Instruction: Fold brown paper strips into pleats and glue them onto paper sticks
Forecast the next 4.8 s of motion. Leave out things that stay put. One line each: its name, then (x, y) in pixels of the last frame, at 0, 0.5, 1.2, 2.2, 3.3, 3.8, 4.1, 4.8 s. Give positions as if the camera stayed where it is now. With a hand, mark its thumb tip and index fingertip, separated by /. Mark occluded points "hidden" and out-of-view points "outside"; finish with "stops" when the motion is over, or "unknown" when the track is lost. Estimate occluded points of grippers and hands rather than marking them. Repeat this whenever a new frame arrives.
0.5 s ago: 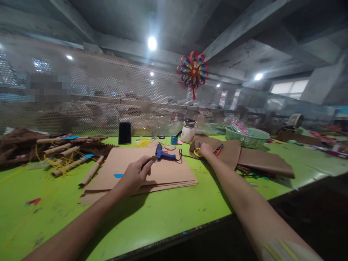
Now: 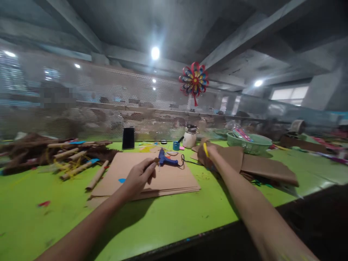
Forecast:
scissors with yellow and red handles: (195, 155) (184, 150) (175, 168) (177, 166) (178, 170) (178, 170) (178, 171) (190, 155)
left hand: (156, 164)/(159, 165) (155, 163)/(160, 161) (156, 171)/(162, 164) (154, 168)/(160, 161) (156, 167)/(155, 174) (158, 170)/(158, 178) (158, 170)/(156, 179) (156, 165)/(163, 158)

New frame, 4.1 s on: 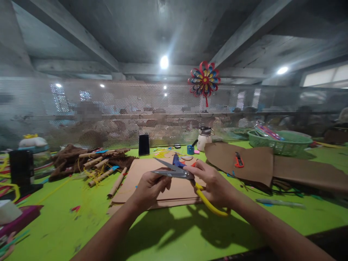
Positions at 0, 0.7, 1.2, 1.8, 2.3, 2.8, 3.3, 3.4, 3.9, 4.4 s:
pleated brown paper strip: (162, 178) (166, 168) (162, 163) (162, 165) (163, 162) (163, 165) (162, 169) (161, 169) stops
scissors with yellow and red handles: (193, 180) (205, 161) (190, 175) (190, 175) (189, 176) (190, 176) stops
left hand: (171, 177)/(171, 187) (169, 172)/(176, 165) (165, 165)/(170, 167) (165, 169)/(168, 166) (162, 165)/(167, 159) (166, 167)/(169, 164) (170, 171)/(172, 171) (169, 171)/(172, 166) (169, 170)/(172, 165) (170, 171)/(170, 176)
right hand: (200, 186)/(184, 170) (204, 165)/(199, 155) (194, 182)/(184, 170) (196, 187)/(184, 171) (191, 186)/(182, 173) (195, 188)/(184, 170) (198, 184)/(183, 166) (200, 184)/(183, 166) (202, 183)/(183, 164) (201, 184)/(183, 167)

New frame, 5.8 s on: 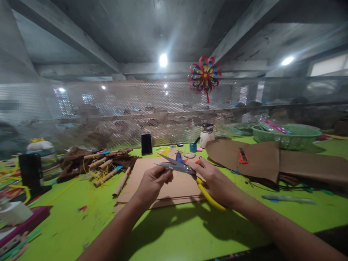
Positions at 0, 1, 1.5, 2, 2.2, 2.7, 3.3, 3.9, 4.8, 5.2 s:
pleated brown paper strip: (163, 171) (165, 173) (158, 184) (155, 184) (156, 186) (157, 184) (156, 186) (156, 186) (164, 188) (166, 188)
scissors with yellow and red handles: (195, 175) (212, 163) (219, 167) (208, 160) (196, 171) (192, 176) (193, 176) (193, 175) (222, 170) (222, 172)
left hand: (174, 171)/(172, 179) (172, 168)/(175, 163) (166, 166)/(169, 162) (166, 166)/(166, 163) (169, 166)/(168, 165) (170, 168)/(171, 172) (171, 169)/(172, 174) (169, 168)/(170, 170) (165, 167)/(165, 167) (166, 168)/(164, 169)
right hand: (204, 181)/(186, 166) (212, 164)/(212, 160) (221, 167)/(220, 165) (205, 161)/(205, 156) (192, 176)/(190, 162) (191, 188)/(186, 169) (192, 190)/(187, 171) (192, 186)/(187, 169) (220, 165)/(223, 163) (171, 189)/(175, 191)

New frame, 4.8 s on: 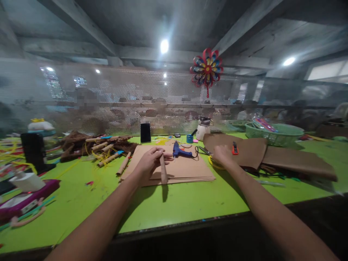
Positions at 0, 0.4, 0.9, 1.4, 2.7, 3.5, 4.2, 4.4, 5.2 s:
pleated brown paper strip: (163, 169) (165, 169) (162, 167) (165, 167) (165, 166) (166, 154) (162, 162) (163, 162) (132, 146)
left hand: (165, 151)/(164, 152) (165, 153)/(164, 154) (167, 155)/(168, 157) (169, 156)/(172, 156) (169, 159)/(174, 163) (168, 153)/(169, 152) (159, 149)/(161, 153) (161, 151)/(164, 154) (131, 142)/(133, 140)
right hand: (212, 155)/(215, 153) (169, 169)/(172, 172) (167, 168)/(172, 177) (170, 174)/(170, 177) (177, 164)/(175, 164) (169, 163)/(174, 166) (166, 170)/(169, 170) (167, 169)/(171, 170) (187, 167)/(189, 169)

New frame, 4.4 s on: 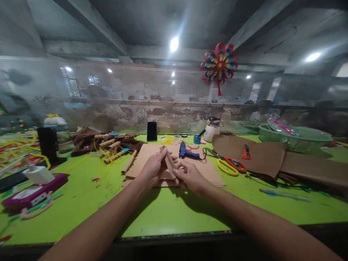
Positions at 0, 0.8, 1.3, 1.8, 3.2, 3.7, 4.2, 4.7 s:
pleated brown paper strip: (169, 162) (138, 144) (163, 159) (172, 161) (176, 168) (177, 167) (178, 169) (183, 168)
left hand: (167, 150)/(170, 153) (137, 139)/(139, 138) (168, 151)/(170, 153) (180, 161)/(180, 166) (182, 160)/(183, 173) (184, 167)/(183, 176) (186, 168)/(184, 180) (188, 168)/(192, 172)
right hand: (172, 170)/(177, 172) (194, 169)/(196, 171) (174, 176)/(173, 177) (176, 171)/(171, 172) (181, 169)/(186, 172) (183, 167)/(181, 169) (186, 166)/(183, 166) (193, 157)/(196, 159)

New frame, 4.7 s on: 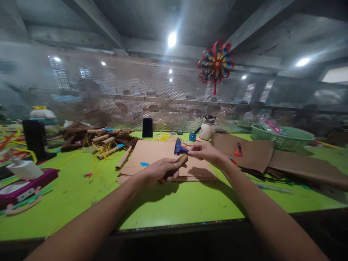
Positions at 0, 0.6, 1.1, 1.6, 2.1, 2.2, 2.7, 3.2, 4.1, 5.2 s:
pleated brown paper strip: (178, 164) (164, 154) (155, 147) (133, 140) (133, 137) (139, 139) (143, 138) (149, 142) (141, 139) (142, 141)
left hand: (183, 163)/(187, 168) (169, 147)/(173, 147) (156, 141)/(160, 139) (136, 137)/(139, 135) (136, 134)/(139, 131) (142, 135)/(145, 132) (146, 133)/(151, 130) (152, 137)/(157, 134) (145, 135)/(148, 132) (144, 138)/(148, 136)
right hand: (188, 153)/(191, 155) (175, 157)/(172, 162) (171, 179)/(160, 169) (168, 174)/(168, 179) (181, 169)/(180, 171) (180, 163)/(177, 162) (156, 170)/(154, 179) (159, 167)/(153, 168) (165, 165)/(166, 168) (258, 220)/(260, 230)

